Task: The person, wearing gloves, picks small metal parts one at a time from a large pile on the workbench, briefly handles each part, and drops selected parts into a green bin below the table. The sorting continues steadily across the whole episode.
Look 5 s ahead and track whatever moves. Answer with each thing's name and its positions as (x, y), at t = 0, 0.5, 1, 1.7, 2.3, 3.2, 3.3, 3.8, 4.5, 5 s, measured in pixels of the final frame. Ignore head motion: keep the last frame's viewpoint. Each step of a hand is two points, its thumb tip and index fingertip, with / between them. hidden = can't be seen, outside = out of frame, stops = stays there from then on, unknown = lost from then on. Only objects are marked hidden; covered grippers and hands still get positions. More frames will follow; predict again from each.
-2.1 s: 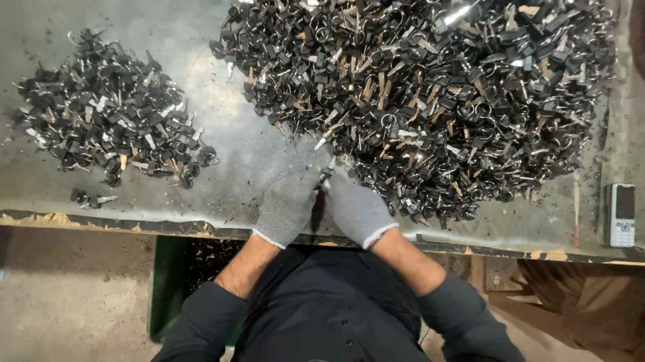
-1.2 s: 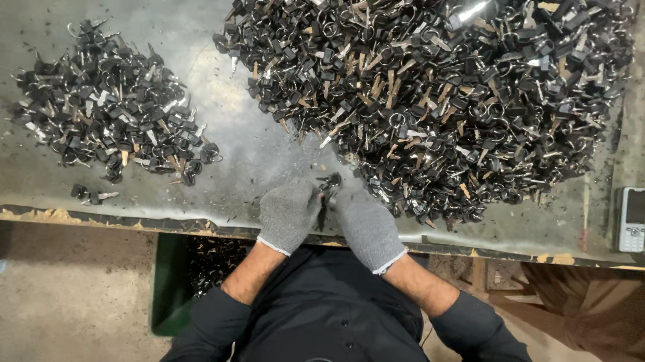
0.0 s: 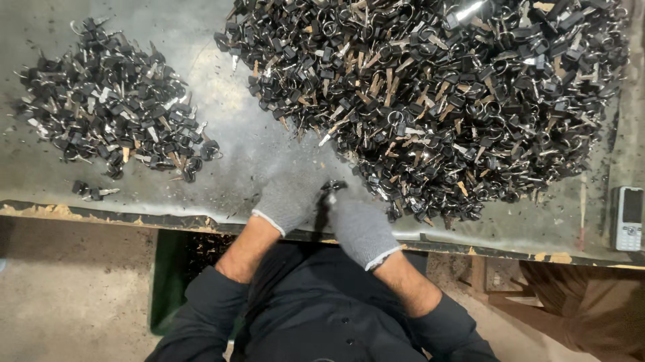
black-headed keys on ring: (334, 186) (328, 171) (325, 177) (327, 189) (324, 184) (212, 151) stops
small metal trimming blade: (332, 199) (328, 188) (333, 183) (337, 196) (332, 189) (345, 189) (338, 196) (341, 179) (328, 190) (332, 198)
left hand: (317, 193)/(320, 176) (315, 190)/(318, 178) (314, 189)/(319, 172) (316, 196)/(310, 194) (311, 190)/(306, 193) (319, 192)/(332, 169) (314, 193)/(321, 165) (316, 192)/(322, 178) (313, 196)/(321, 175) (318, 200)/(312, 201)
right hand: (333, 214)/(346, 208) (341, 195)/(344, 175) (337, 201)/(344, 187) (337, 207)/(350, 191) (331, 201)/(343, 194) (342, 204)/(352, 198) (339, 207)/(350, 195) (335, 201)/(340, 191) (326, 204)/(326, 183) (332, 205)/(340, 200)

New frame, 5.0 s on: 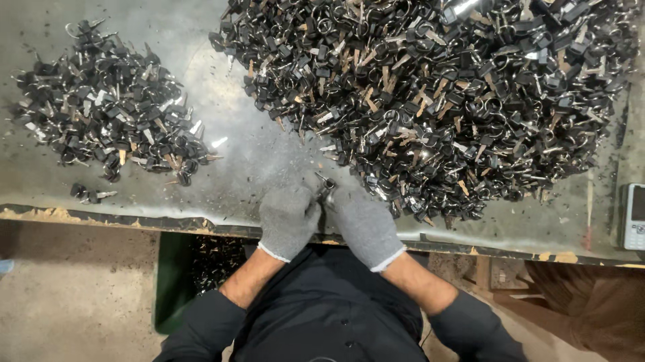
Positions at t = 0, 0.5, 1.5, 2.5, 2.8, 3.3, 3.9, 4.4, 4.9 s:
black-headed keys on ring: (326, 184) (325, 178) (330, 176) (324, 177) (323, 173) (323, 176) (324, 185) (326, 188) (215, 148)
small metal trimming blade: (329, 198) (318, 217) hidden (329, 185) (333, 184) (326, 193) (327, 198) (332, 192) (339, 205)
left hand: (315, 200)/(309, 202) (322, 177)/(323, 161) (313, 190)/(317, 179) (314, 189)/(322, 169) (314, 194)/(319, 179) (311, 196)/(321, 179) (311, 198)/(319, 175) (311, 197)/(319, 185) (332, 178)/(325, 169)
right hand: (329, 205)/(337, 200) (319, 232)/(326, 212) (338, 196)/(340, 181) (336, 195)/(335, 166) (329, 192)/(338, 178) (326, 207)/(330, 199) (341, 210)/(341, 198) (334, 204)/(347, 199) (334, 211)/(339, 180)

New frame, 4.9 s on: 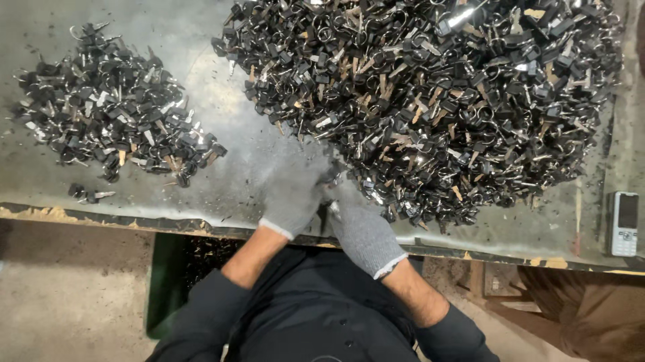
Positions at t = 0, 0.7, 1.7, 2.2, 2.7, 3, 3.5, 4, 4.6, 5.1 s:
black-headed keys on ring: (332, 173) (322, 183) (322, 180) (320, 175) (317, 177) (324, 185) (321, 184) (321, 194) (317, 176) (322, 180)
small metal trimming blade: (334, 208) hidden (328, 184) (323, 200) (332, 182) (331, 197) (325, 191) (327, 213) (326, 193) (324, 191)
left hand: (327, 182)/(321, 173) (307, 191)/(315, 177) (307, 195)/(316, 172) (307, 193)/(317, 176) (307, 196)/(309, 175) (309, 199)/(306, 193) (305, 203)/(314, 186) (312, 197)/(328, 175) (310, 199)/(314, 186) (310, 198)/(318, 179)
right hand: (329, 215)/(334, 184) (334, 202)/(339, 195) (324, 201)/(333, 190) (340, 203)/(338, 192) (325, 191)/(335, 180) (333, 211)/(344, 198) (321, 210)/(328, 198) (325, 225)/(334, 220) (320, 209)/(327, 190) (336, 195)/(339, 188)

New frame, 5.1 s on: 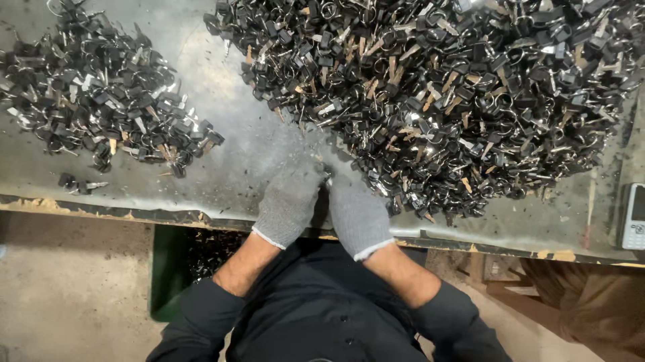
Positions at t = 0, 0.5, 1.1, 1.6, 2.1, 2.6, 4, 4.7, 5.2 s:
black-headed keys on ring: (326, 171) (326, 169) (329, 181) (329, 184) (211, 137) stops
black-headed keys on ring: hidden hidden hidden hidden (303, 131) (326, 174) (330, 169) (329, 164) (329, 162)
small metal trimming blade: (329, 182) (332, 188) (336, 194) (333, 188) (333, 188) (339, 190) (341, 179) (334, 180) (325, 184)
left hand: (314, 189)/(322, 170) (310, 186)/(312, 163) (317, 193)/(308, 192) (317, 196)/(309, 196) (309, 127)/(302, 117) (322, 185)/(321, 160) (313, 184)/(317, 166) stops
right hand: (341, 187)/(344, 179) (340, 200)/(343, 188) (338, 207)/(349, 194) (333, 194)/(345, 189) (332, 199)/(343, 193) (340, 204)/(350, 190) (339, 194)/(350, 183) (332, 195)/(341, 184) (343, 201)/(347, 183)

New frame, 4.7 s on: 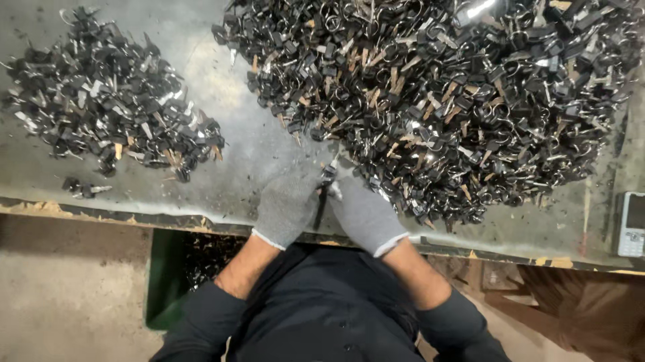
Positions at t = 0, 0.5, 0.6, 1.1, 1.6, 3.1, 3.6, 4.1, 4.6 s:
black-headed keys on ring: (330, 172) (330, 169) (330, 169) (317, 178) (324, 181) (332, 177) (327, 178) (327, 179) (333, 177)
left hand: (314, 191)/(323, 172) (310, 193)/(322, 174) (310, 192)/(319, 173) (316, 200)/(314, 194) (317, 200)/(312, 199) (312, 189)/(312, 174) (313, 192)/(318, 177) (312, 190)/(318, 170) (310, 195)/(323, 177)
right hand: (332, 203)/(341, 192) (343, 208)/(346, 191) (327, 207)/(333, 194) (342, 206)/(347, 197) (333, 201)/(347, 193) (329, 202)/(341, 193) (339, 191)/(343, 187) (336, 189)/(344, 181) (336, 198)/(342, 191)

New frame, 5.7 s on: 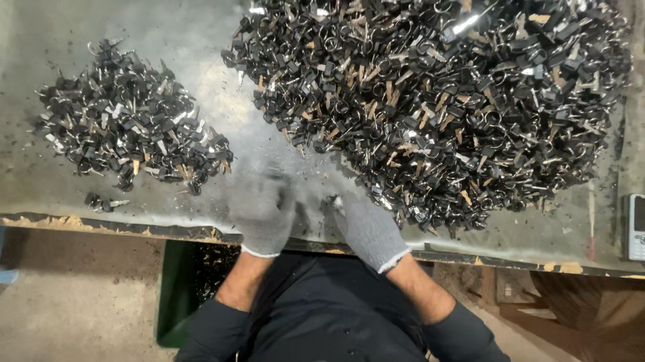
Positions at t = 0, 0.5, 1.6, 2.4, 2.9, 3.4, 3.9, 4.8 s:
black-headed keys on ring: hidden (348, 192) (330, 191) (334, 189) (338, 187) (340, 186) (339, 183) (337, 190)
small metal trimming blade: (337, 202) hidden hidden hidden (350, 195) (347, 190) (338, 200) (339, 200)
left hand: (290, 182)/(288, 188) (351, 194)/(342, 184) (319, 206)/(323, 192) (326, 201)/(331, 185) (325, 199)/(324, 173) (325, 199)/(332, 183) (320, 203)/(333, 176) (322, 202)/(333, 185)
right hand: (334, 216)/(345, 200) (340, 236)/(341, 212) (344, 215)/(346, 194) (346, 214)/(348, 203) (347, 203)/(360, 194) (350, 206)/(351, 197) (346, 210)/(347, 195) (348, 214)/(352, 202)

